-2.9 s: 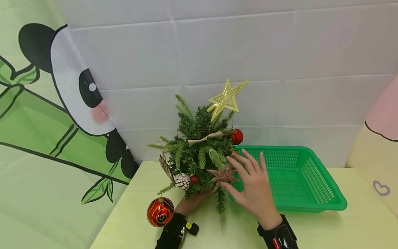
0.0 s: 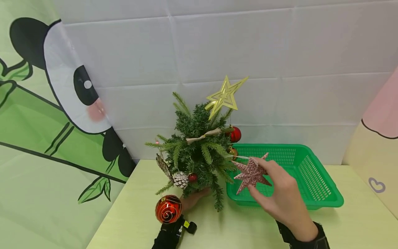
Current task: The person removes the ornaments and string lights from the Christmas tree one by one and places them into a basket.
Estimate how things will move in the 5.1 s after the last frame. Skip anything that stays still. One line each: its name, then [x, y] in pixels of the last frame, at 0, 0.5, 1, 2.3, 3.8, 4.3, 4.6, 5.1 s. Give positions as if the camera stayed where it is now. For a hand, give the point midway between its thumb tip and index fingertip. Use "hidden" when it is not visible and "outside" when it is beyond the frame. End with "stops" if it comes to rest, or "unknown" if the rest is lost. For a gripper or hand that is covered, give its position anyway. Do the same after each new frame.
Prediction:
pink glitter star ornament: [251, 174] [236, 185] [229, 186] [276, 167] [264, 190] [264, 187] stops
right hand: [242, 173] [228, 179] [222, 185] [270, 167] [266, 184] [263, 174] [260, 164] [232, 146]

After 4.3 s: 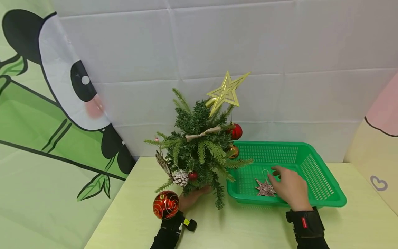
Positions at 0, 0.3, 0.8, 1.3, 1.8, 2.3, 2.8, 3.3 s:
small gold ball ornament: [233, 152] [233, 152] [233, 152] [232, 153] [235, 143] [233, 142] [253, 143] [275, 175]
right hand: [264, 172] [261, 162] [233, 144] [228, 143] [233, 131] [228, 123] [251, 129] [270, 162]

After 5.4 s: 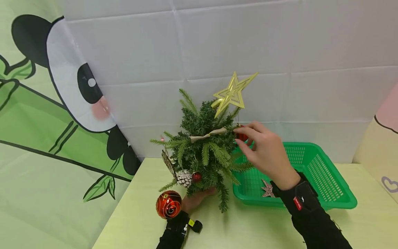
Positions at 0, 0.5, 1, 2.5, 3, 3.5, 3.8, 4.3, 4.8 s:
beige ribbon bow: [208, 135] [210, 134] [211, 132] [281, 183] [280, 188] [282, 174] stops
plain red ball ornament: [241, 135] [241, 135] [241, 135] [241, 135] [241, 135] [241, 135] [241, 135] [244, 139] [251, 127]
right hand: [231, 138] [218, 134] [217, 135] [283, 181] [283, 183] [273, 169] [260, 151] [234, 128] [240, 110]

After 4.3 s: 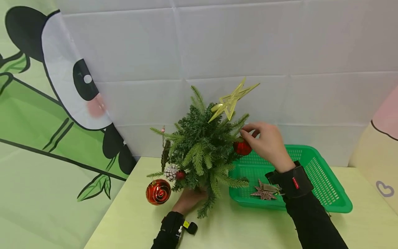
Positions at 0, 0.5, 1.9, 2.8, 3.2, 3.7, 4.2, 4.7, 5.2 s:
plain red ball ornament: [243, 147] [245, 135] [289, 176] [292, 194] [279, 197] stops
gold star tree topper: [233, 100] [233, 100] [233, 100] [233, 100] [233, 100] [233, 100] [232, 100] [240, 101] [265, 111]
right hand: [237, 133] [242, 115] [287, 160] [288, 185] [290, 179] [261, 136] [237, 87] [241, 94] [269, 108]

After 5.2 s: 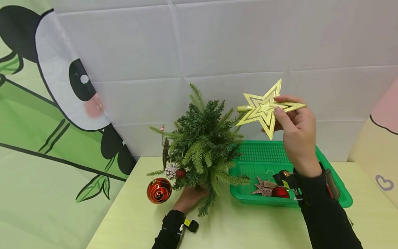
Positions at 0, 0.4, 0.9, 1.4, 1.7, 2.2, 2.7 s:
gold star tree topper: [266, 108] [285, 151] [279, 179] [278, 184] [282, 186] [281, 183] [282, 192]
right hand: [269, 104] [283, 148] [274, 175] [279, 182] [280, 184] [282, 180] [280, 183]

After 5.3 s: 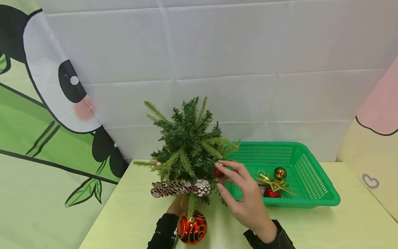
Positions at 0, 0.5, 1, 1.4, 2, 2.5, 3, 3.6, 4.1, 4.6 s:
small dark red ball ornament: [220, 172] [231, 166] [225, 163] [225, 165] [223, 177] [233, 168] [227, 169] [223, 169] [228, 161] [228, 165]
right hand: [211, 175] [221, 167] [215, 164] [217, 165] [208, 171] [216, 162] [211, 163] [206, 165] [213, 153] [209, 155]

